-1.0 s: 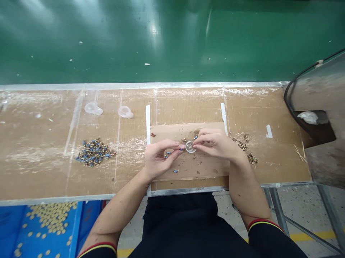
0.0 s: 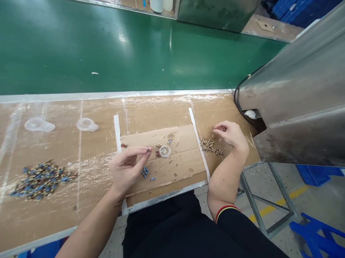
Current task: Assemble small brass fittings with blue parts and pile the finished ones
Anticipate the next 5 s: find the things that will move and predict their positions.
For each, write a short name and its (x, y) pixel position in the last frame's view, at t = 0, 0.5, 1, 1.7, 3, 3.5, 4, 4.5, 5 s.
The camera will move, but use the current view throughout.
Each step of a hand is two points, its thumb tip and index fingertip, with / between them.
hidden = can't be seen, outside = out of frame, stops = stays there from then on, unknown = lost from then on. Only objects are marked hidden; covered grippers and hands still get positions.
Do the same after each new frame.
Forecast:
small blue part: (149, 151) (150, 152) (152, 152) (155, 155) (156, 158) (154, 160) (154, 157) (155, 158) (155, 161)
small brass fitting: (213, 135) (210, 134) (207, 132) (162, 151) (158, 157) (158, 159) (159, 156) (156, 158) (157, 161)
left hand: (151, 152)/(148, 153) (151, 152)/(149, 152) (152, 153)/(152, 153) (155, 156)/(156, 156) (156, 158)/(151, 155) (156, 160)/(153, 163) (157, 161)/(147, 148) (155, 160)/(159, 158) (157, 164)/(160, 159)
right hand: (213, 132)/(212, 131) (210, 135)/(211, 136) (207, 133)/(208, 134) (163, 152)/(161, 146) (161, 156)/(172, 162) (160, 159)/(174, 168) (162, 156)/(166, 157) (159, 159)/(152, 158) (159, 160)/(152, 162)

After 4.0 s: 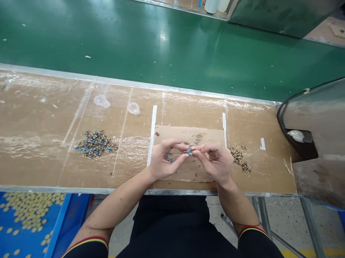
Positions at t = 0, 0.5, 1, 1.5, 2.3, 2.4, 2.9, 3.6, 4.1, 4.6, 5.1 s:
left hand: (188, 156)/(185, 141) (188, 154)/(191, 153) (189, 158)/(194, 155) (189, 158)/(192, 156) (189, 149)/(188, 160) (188, 149)/(189, 160) (183, 151)/(184, 157) (126, 157)/(126, 165) (166, 152)/(172, 151) (180, 146)/(181, 150) (184, 150)/(180, 153)
right hand: (193, 152)/(198, 154) (192, 154)/(189, 151) (191, 155)/(186, 156) (190, 155)/(185, 156) (193, 151)/(187, 150) (193, 151)/(187, 150) (200, 148)/(192, 145) (210, 139)/(207, 143) (198, 143)/(196, 143) (193, 146)/(192, 149) (191, 147)/(191, 150)

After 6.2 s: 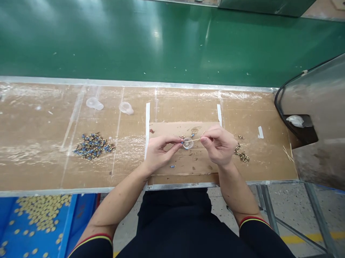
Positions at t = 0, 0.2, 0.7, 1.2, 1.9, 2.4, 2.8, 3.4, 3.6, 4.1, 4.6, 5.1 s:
small brass fitting: (240, 137) (240, 137) (240, 137) (240, 137) (240, 135) (239, 126) (191, 144) (187, 144) stops
left hand: (182, 144)/(183, 141) (182, 144)/(183, 141) (183, 145)/(184, 142) (182, 146)/(180, 142) (178, 141)/(173, 139) (179, 141)/(176, 141) (183, 146)/(181, 147) (182, 146)/(184, 149) (183, 147)/(185, 149) (182, 147)/(182, 151) (183, 148)/(182, 153) (185, 149)/(183, 147)
right hand: (199, 136)/(200, 141) (197, 137)/(198, 142) (193, 140)/(193, 143) (191, 141)/(190, 145) (240, 138)/(239, 135) (235, 128)/(236, 127) (191, 147)/(190, 146) (187, 145)/(194, 138) (187, 147)/(195, 140) (187, 147)/(192, 147) (187, 147)/(190, 151) (189, 145)/(182, 145)

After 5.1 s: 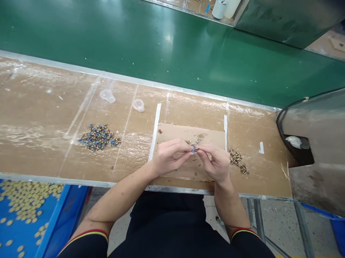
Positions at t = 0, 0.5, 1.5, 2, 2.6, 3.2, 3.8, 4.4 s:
wooden toothpick: (198, 143) (198, 143) (198, 143) (198, 143) (197, 145) (202, 144) (202, 149) (208, 147)
small blue part: (193, 151) (193, 152) (120, 145) (118, 128) stops
small brass fitting: (196, 150) (196, 152) (123, 146) (119, 130) stops
small blue part: hidden hidden hidden hidden (175, 148) (184, 143) (191, 149) (190, 149)
left hand: (194, 154)/(193, 151) (193, 154)/(194, 154) (121, 146)/(122, 150) (150, 160)/(153, 160) (174, 148)/(176, 150) (182, 145)/(183, 140) (189, 151)/(193, 148) (188, 152)/(191, 149)
right hand: (198, 150)/(192, 149) (196, 152)/(191, 154) (219, 152)/(209, 142) (214, 141)/(207, 141) (196, 145)/(193, 147) (206, 142)/(204, 147) (207, 147)/(206, 150) (214, 144)/(211, 149)

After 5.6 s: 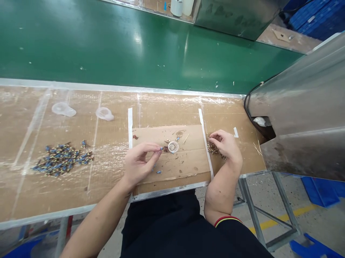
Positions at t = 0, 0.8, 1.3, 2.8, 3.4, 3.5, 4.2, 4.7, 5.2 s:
small blue part: (161, 150) (169, 151) (168, 153) (167, 153) (168, 156) (168, 156) (156, 150) (94, 149) (94, 149)
small brass fitting: (210, 139) (174, 151) (171, 152) (171, 152) (171, 155) (171, 156) (160, 151) (95, 152) (95, 152)
left hand: (161, 149)/(162, 151) (168, 153)/(170, 154) (166, 153)/(168, 157) (166, 154)/(166, 157) (168, 156)/(171, 157) (168, 157)/(171, 158) (151, 154)/(153, 155) (105, 157)/(98, 174) (151, 159)/(154, 161)
right hand: (210, 138)/(210, 138) (174, 150)/(171, 152) (172, 151)/(169, 153) (172, 152)/(167, 151) (172, 154)/(167, 158) (172, 155)/(166, 158) (182, 151)/(173, 141) (186, 142)/(180, 140) (178, 142)/(177, 145)

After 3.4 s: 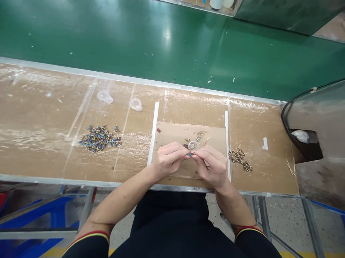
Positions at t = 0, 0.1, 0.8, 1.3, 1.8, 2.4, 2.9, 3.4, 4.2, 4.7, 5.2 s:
wooden toothpick: (198, 140) (198, 140) (198, 140) (198, 140) (198, 142) (196, 145) (196, 145) (203, 150) (197, 152) (204, 149) (197, 143)
small blue part: (189, 154) (189, 155) (179, 146) (123, 135) stops
small brass fitting: (192, 154) (192, 155) (182, 148) (123, 137) stops
small blue part: hidden hidden hidden hidden hidden (173, 152) (183, 149) (189, 150) (188, 151) (187, 151) (183, 153)
left hand: (189, 155)/(192, 156) (189, 156)/(192, 157) (174, 149)/(175, 150) (132, 143)/(124, 157) (169, 153)/(171, 156) (170, 148)/(168, 152) (181, 149)/(184, 149) (186, 152)/(188, 142) (186, 153)/(188, 150) (185, 152)/(187, 149) (185, 154)/(180, 158)
right hand: (194, 154)/(188, 156) (194, 154)/(188, 156) (205, 152)/(197, 141) (209, 143)/(203, 141) (199, 142)/(196, 145) (191, 145)/(190, 148) (194, 143)/(193, 147) (209, 148)/(207, 150) (202, 149)/(200, 152) (211, 147)/(209, 150) (197, 143)/(196, 146)

